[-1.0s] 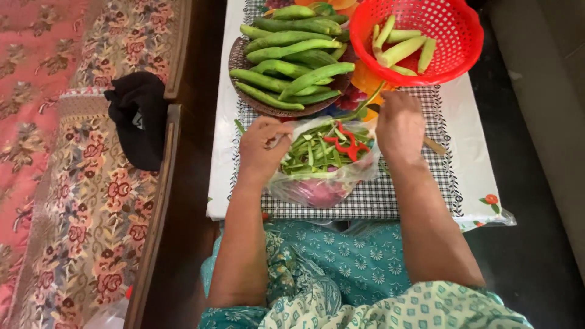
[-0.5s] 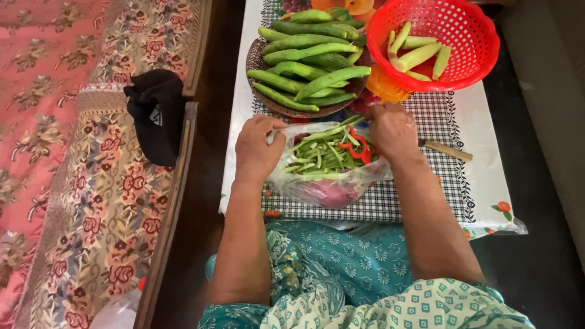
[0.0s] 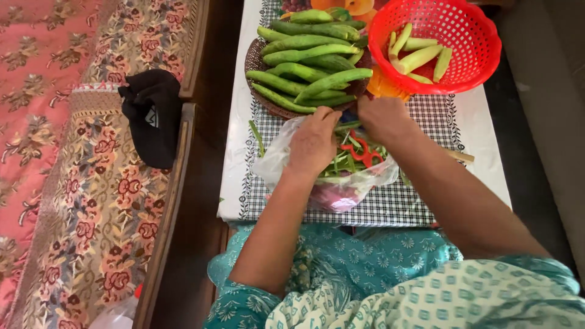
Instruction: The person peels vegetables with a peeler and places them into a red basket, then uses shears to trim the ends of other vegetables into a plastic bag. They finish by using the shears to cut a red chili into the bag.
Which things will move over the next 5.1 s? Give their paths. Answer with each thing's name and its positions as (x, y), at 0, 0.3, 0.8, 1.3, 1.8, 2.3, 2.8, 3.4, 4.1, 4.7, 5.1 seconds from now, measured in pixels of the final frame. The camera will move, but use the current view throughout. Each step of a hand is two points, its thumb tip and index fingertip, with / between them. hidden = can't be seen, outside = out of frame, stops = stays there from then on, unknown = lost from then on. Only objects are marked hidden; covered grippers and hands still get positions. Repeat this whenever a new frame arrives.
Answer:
clear plastic bag of peels: (331, 164) (331, 161) (331, 164) (332, 164) (332, 164) (332, 164) (331, 163) (346, 142) (345, 144) (336, 148) (330, 145)
red plastic peeler: (362, 151) (362, 151) (362, 151) (362, 151) (362, 151) (362, 151) (362, 151) (362, 151) (362, 151) (364, 141) (390, 126)
left hand: (333, 131)/(339, 112) (330, 137)/(338, 122) (316, 161)/(318, 151) (263, 130)/(251, 131) (263, 128)/(254, 127) (320, 148)/(328, 137) (298, 134)/(292, 126) (281, 104)/(279, 95) (337, 193)/(329, 185) (298, 161)/(297, 134) (352, 179)/(354, 174)
right hand: (365, 117)/(369, 107) (374, 111)/(373, 104) (382, 120)/(389, 103) (381, 116)/(382, 106) (361, 127)/(351, 115) (415, 172)/(413, 171) (369, 141)/(373, 132) (459, 95)/(462, 88) (372, 163)/(384, 143) (374, 149)/(373, 124) (398, 121)/(392, 115)

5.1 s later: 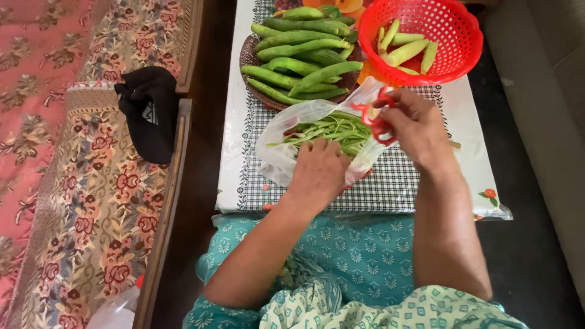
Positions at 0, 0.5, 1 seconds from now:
clear plastic bag of peels: (320, 139) (327, 147) (329, 151)
red plastic peeler: (377, 117) (379, 129) (428, 106)
left hand: (341, 170)/(343, 165) (338, 169)/(342, 165) (317, 86)/(313, 70)
right hand: (385, 112)/(378, 106) (386, 121)/(384, 117) (448, 94)/(431, 84)

